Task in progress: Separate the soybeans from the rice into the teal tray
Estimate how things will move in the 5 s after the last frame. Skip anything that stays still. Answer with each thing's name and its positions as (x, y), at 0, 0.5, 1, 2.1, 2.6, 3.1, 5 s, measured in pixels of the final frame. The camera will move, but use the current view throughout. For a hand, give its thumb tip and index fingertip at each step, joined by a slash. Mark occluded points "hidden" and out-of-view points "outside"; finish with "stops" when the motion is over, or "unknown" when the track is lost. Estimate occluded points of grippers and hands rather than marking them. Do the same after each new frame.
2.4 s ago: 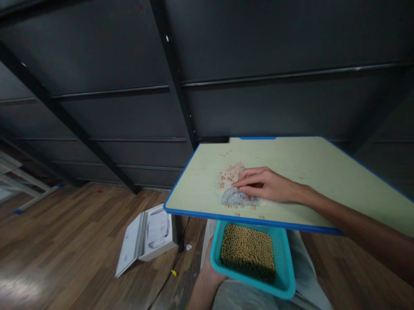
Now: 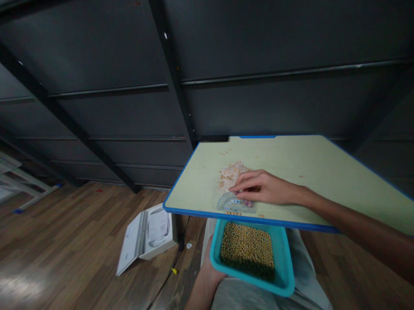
clear plastic protractor: (235, 203) (235, 203) (235, 203) (236, 204) (235, 205) (237, 196) (243, 190)
right hand: (240, 198)/(229, 194) (240, 198)/(229, 193) (240, 198)/(229, 194) (241, 199)/(229, 196) (240, 200)/(228, 195) (240, 191)/(231, 188) (245, 187)/(237, 185)

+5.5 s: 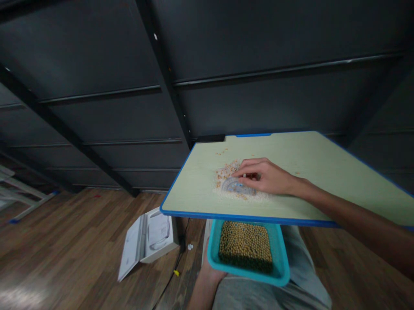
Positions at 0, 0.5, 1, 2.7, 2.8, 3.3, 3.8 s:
clear plastic protractor: (237, 186) (236, 191) (236, 196) (238, 181) (237, 182) (236, 188) (235, 192)
right hand: (241, 181)/(232, 179) (239, 185)/(230, 185) (239, 190)/(228, 188) (241, 175)/(230, 172) (240, 176)/(229, 174) (238, 181)/(227, 180) (236, 187)/(226, 184)

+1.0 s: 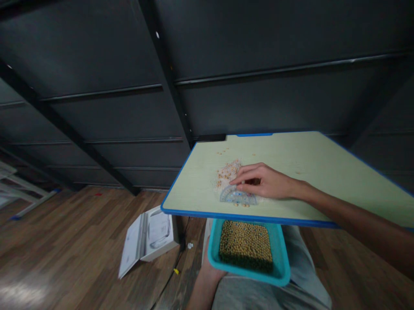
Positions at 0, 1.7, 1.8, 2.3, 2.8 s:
clear plastic protractor: (237, 195) (239, 180) (239, 181) (237, 187) (236, 191)
left hand: (223, 232)/(228, 232) (227, 239)/(224, 241) (229, 240)/(225, 242) (226, 239)/(227, 245) (224, 236)/(227, 244)
right hand: (240, 189)/(229, 188) (242, 174)/(231, 172) (241, 176)/(231, 173) (239, 181)/(228, 180) (237, 186)/(228, 184)

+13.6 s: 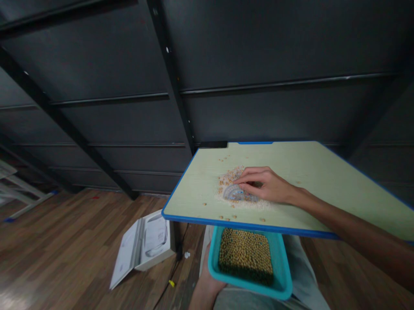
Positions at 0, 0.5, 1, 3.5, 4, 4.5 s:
clear plastic protractor: (239, 194) (238, 199) (233, 206) (217, 208) (236, 190) (234, 195)
teal plastic tray: hidden (250, 260) (250, 260) (225, 259) (242, 259) (237, 258)
right hand: (243, 187)/(232, 186) (240, 194)/(231, 192) (236, 201)/(227, 197) (219, 201)/(209, 199) (240, 183)/(229, 180) (236, 188)/(225, 186)

